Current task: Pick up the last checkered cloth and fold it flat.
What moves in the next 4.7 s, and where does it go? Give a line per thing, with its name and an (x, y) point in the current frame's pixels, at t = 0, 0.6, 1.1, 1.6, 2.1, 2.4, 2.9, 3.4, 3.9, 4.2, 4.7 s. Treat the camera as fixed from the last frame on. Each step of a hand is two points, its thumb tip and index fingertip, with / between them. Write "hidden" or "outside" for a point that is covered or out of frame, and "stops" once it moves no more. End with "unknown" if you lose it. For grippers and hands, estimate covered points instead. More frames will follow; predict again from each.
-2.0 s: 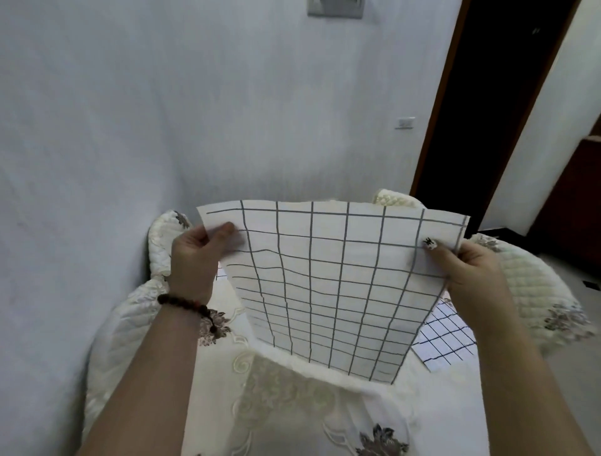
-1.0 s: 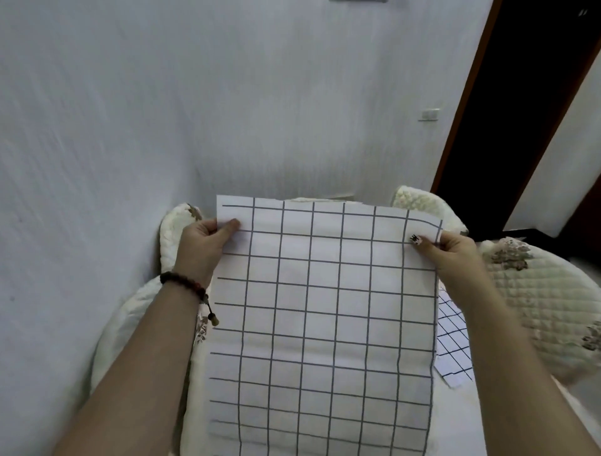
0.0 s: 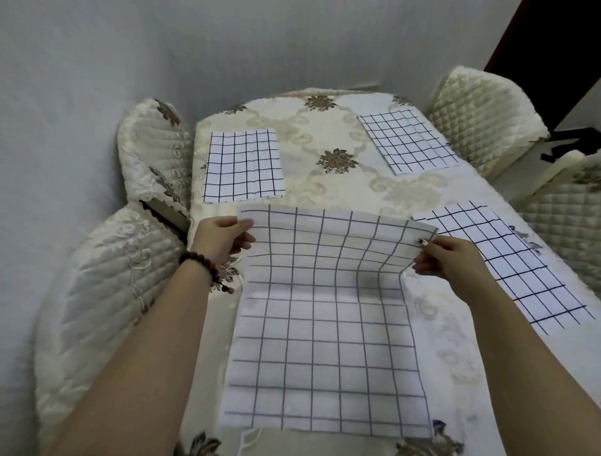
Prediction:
white checkered cloth: (327, 315) (321, 322) (321, 335) (323, 342) stops
left hand: (251, 222)/(251, 228) (241, 323)/(239, 314) (240, 349)/(230, 335) (238, 368)/(228, 349) (236, 367)/(223, 346) (297, 319)/(295, 309) (323, 311)/(322, 299) (322, 308)/(319, 292) (294, 302)/(278, 272) (271, 297)/(245, 272) (309, 318)/(302, 290)
right hand: (423, 244)/(418, 251) (407, 334)/(403, 323) (409, 357)/(418, 344) (414, 371)/(425, 366) (419, 367)/(430, 364) (362, 314)/(363, 301) (331, 299)/(330, 284) (328, 300)/(327, 284) (356, 300)/(365, 275) (371, 297)/(387, 273) (316, 320)/(321, 294)

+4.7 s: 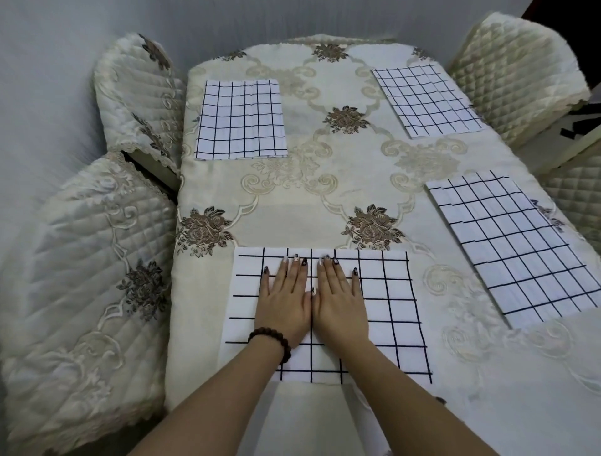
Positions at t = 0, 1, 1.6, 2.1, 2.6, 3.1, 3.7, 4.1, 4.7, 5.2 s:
white checkered cloth: (323, 312) (323, 311) (323, 314) (325, 317) (317, 311) (290, 284) (269, 265) (267, 264) stops
left hand: (308, 288)/(302, 259) (294, 340)/(276, 310) (236, 307)/(212, 288) (231, 312)/(221, 317) (231, 293)/(221, 293) (231, 217)/(221, 212) (245, 188)/(246, 183) (240, 188)/(226, 164) (211, 293)/(201, 291) (226, 304)/(221, 311)
right hand: (316, 291)/(322, 263) (322, 332)/(333, 299) (398, 311)/(413, 287) (407, 312)/(429, 326) (395, 316)/(410, 327) (340, 334)/(342, 335) (270, 331)/(276, 334) (274, 330)/(283, 349) (324, 271)/(338, 272) (322, 283)/(326, 295)

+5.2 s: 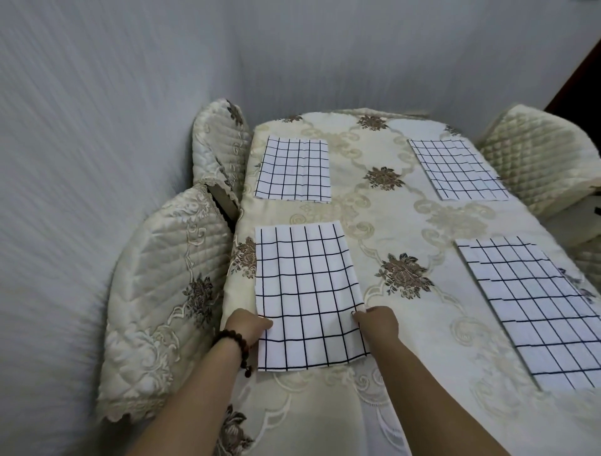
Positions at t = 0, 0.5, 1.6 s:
left hand: (269, 323)/(263, 329) (250, 324)/(245, 327) (238, 316)/(241, 324)
right hand: (355, 317)/(360, 328) (336, 328)/(339, 330) (349, 318)/(355, 337)

